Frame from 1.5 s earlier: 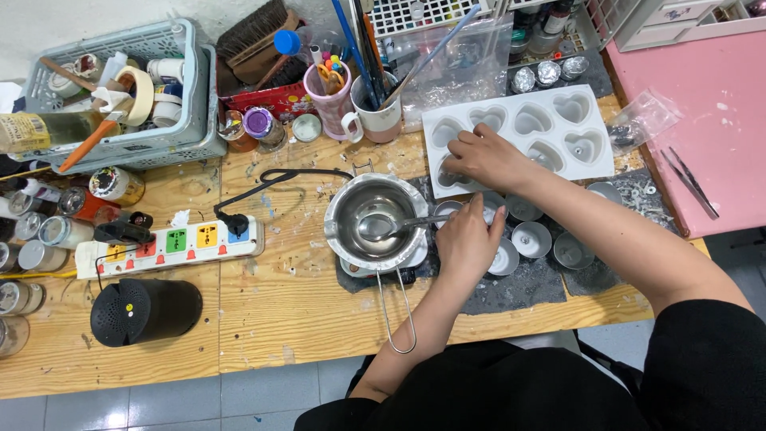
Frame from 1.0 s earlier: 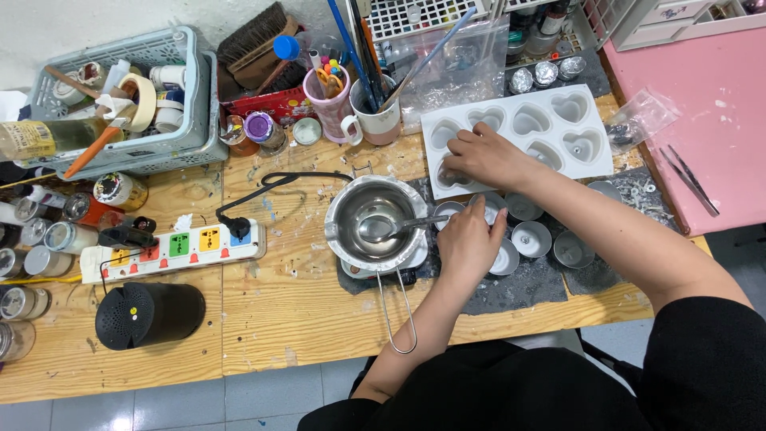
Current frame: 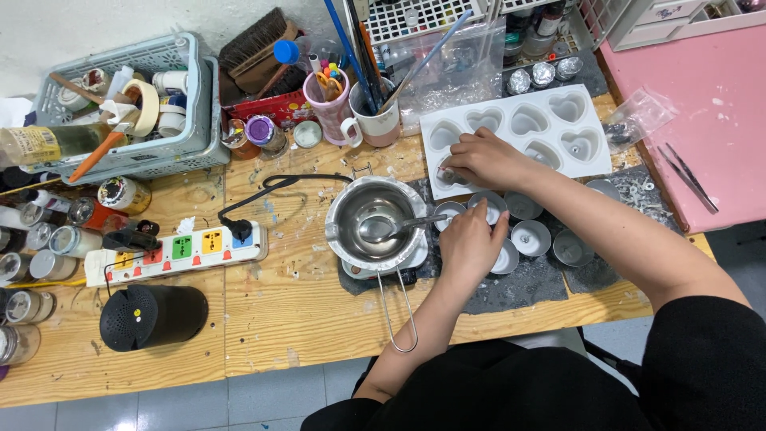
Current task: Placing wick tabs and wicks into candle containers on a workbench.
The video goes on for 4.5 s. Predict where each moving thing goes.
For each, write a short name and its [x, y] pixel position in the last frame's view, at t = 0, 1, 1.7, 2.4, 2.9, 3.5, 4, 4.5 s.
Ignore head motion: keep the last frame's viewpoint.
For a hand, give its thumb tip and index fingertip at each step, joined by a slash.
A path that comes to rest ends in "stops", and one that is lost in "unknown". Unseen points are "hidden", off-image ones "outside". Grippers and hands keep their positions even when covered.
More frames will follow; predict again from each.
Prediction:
wick with metal tab: hidden hidden hidden hidden hidden [697, 245] [683, 255] [670, 256]
left hand: [507, 215]/[483, 203] [558, 238]/[554, 216] [646, 233]/[660, 214] [645, 217]/[654, 216] [660, 216]/[660, 214] [686, 248]/[685, 235] [680, 262]/[690, 254] [667, 259]/[677, 251]
right hand: [455, 174]/[445, 168] [696, 194]/[710, 183] [670, 234]/[676, 226] [660, 240]/[674, 239] [671, 244]/[688, 239] [697, 251]/[709, 246] [685, 264]/[688, 254] [676, 268]/[675, 259]

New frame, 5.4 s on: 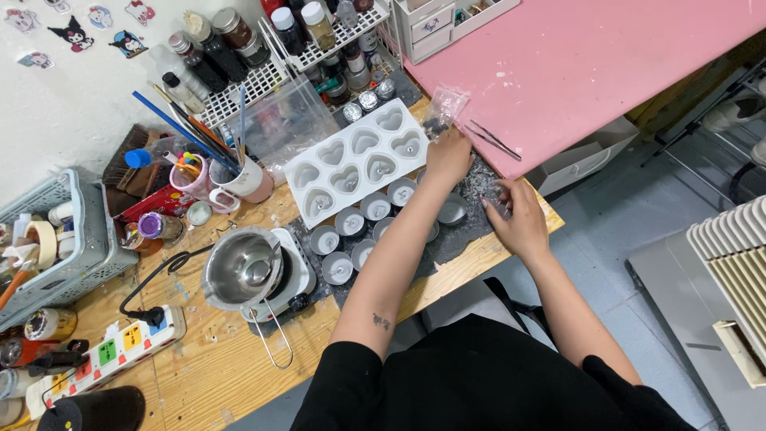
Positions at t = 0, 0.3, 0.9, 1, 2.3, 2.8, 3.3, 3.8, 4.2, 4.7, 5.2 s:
wick with metal tab: hidden hidden [503, 187] [505, 185] [418, 208] [397, 208] [386, 201] [382, 199] [350, 177] [320, 179] [297, 181]
left hand: [471, 159]/[464, 145] [470, 161]/[464, 149] [468, 160]/[465, 159] [469, 167]/[466, 165] [413, 221]/[410, 209] [391, 218]/[386, 205] [385, 211]/[379, 199] [383, 213]/[372, 196] [380, 216]/[367, 205] [380, 216]/[362, 210] [380, 216]/[365, 215]
right hand: [486, 203]/[498, 186] [487, 206]/[494, 186] [499, 197]/[503, 187] [503, 191]/[507, 183] [431, 207]/[431, 204] [412, 208]/[414, 206] [403, 202]/[403, 199] [402, 203]/[404, 199] [369, 184]/[365, 173] [305, 172]/[298, 172] [307, 174]/[303, 175]

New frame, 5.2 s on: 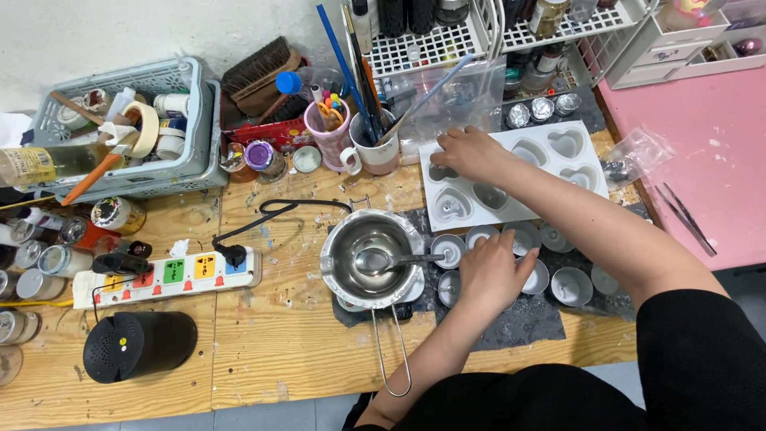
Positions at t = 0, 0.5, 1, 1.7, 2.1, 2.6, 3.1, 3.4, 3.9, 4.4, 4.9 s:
left hand: [535, 255]/[510, 242] [535, 255]/[511, 242] [537, 256]/[514, 241] [541, 260]/[516, 247] [540, 260]/[516, 250] [542, 262]/[518, 250] [542, 262]/[534, 239] [574, 272]/[573, 243] [621, 271]/[629, 250] [626, 243]/[626, 243] [651, 262]/[638, 262]
right hand: [449, 164]/[441, 163] [448, 167]/[443, 163] [448, 167]/[447, 158] [451, 168]/[448, 164] [451, 170]/[451, 165] [454, 168]/[452, 163] [618, 188]/[608, 181] [666, 250]/[682, 243] [644, 260]/[657, 258] [653, 277]/[665, 274] [669, 279]/[667, 268]

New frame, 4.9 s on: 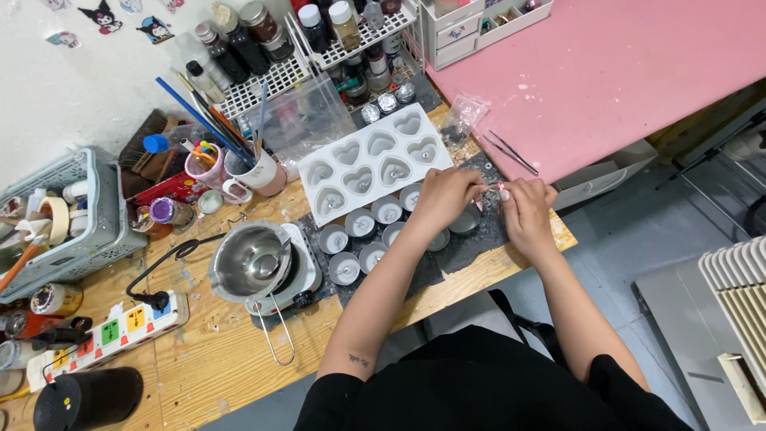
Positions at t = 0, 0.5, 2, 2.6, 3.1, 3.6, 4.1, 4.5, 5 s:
wick with metal tab: [496, 188] [478, 200] [395, 203] [384, 198] [379, 190] [344, 152] [337, 154] [338, 154] [342, 151]
left hand: [483, 186]/[478, 190] [470, 203]/[464, 204] [403, 216]/[399, 204] [389, 208]/[385, 198] [385, 204]/[381, 191] [381, 210]/[376, 203] stops
right hand: [502, 195]/[500, 187] [489, 202]/[480, 206] [403, 206]/[403, 200] [397, 202]/[392, 192] [395, 194]/[389, 182] [359, 152]/[358, 149] [353, 149]/[345, 150] [352, 149]/[345, 151] [352, 150]/[348, 140]

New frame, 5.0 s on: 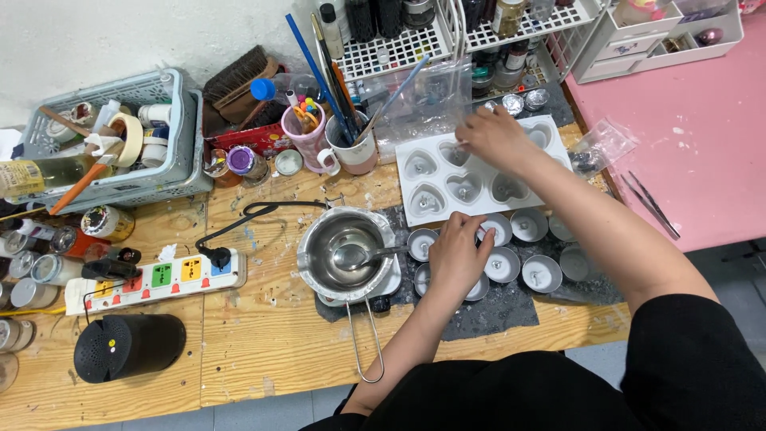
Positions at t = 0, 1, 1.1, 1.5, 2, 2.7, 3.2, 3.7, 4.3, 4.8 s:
wick with metal tab: hidden hidden hidden hidden hidden [649, 237] [611, 265] [583, 275] [569, 265] [560, 248]
left hand: [492, 233]/[484, 221] [587, 236]/[592, 223] [590, 231]/[597, 220] [585, 211]/[585, 205] [583, 211]/[583, 203] [634, 227]/[640, 217] [597, 271]/[604, 262] [576, 291]/[585, 272] [566, 275]/[558, 259] [550, 262]/[545, 247]
right hand: [465, 151]/[464, 140] [598, 245]/[615, 237] [600, 246]/[615, 237] [600, 249]/[624, 235] [603, 250]/[624, 236] [647, 249]/[655, 244] [621, 265]/[592, 262] [581, 271]/[569, 275] [571, 262]/[574, 258] [563, 251]/[566, 245]

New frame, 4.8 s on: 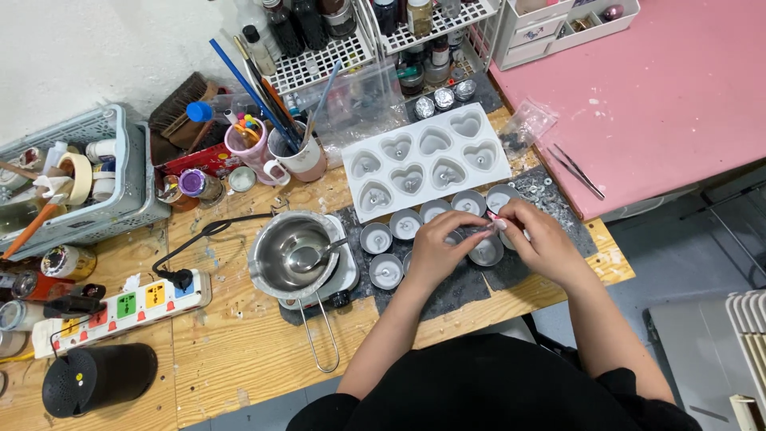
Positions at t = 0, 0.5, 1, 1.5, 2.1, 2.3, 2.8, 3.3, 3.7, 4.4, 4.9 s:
wick with metal tab: [496, 221] [483, 211] [477, 203] [448, 145] [423, 137] [423, 137] [427, 136] [427, 135] [431, 135] stops
left hand: [487, 236]/[481, 222] [474, 223]/[472, 209] [467, 216]/[467, 201] [454, 217]/[448, 203] [451, 214]/[445, 201] [450, 214]/[444, 201] [451, 215]/[445, 202] [455, 218]/[449, 204] [459, 219]/[451, 205] [462, 221]/[455, 207] [464, 222]/[458, 205]
right hand: [499, 223]/[502, 218] [490, 215]/[491, 210] [486, 209]/[486, 202] [463, 149]/[458, 139] [436, 136]/[428, 131] [434, 137]/[426, 132] [433, 135]/[431, 130] [432, 136]/[432, 128] [434, 135]/[438, 124] [441, 123]/[447, 123] [524, 140]/[529, 123]

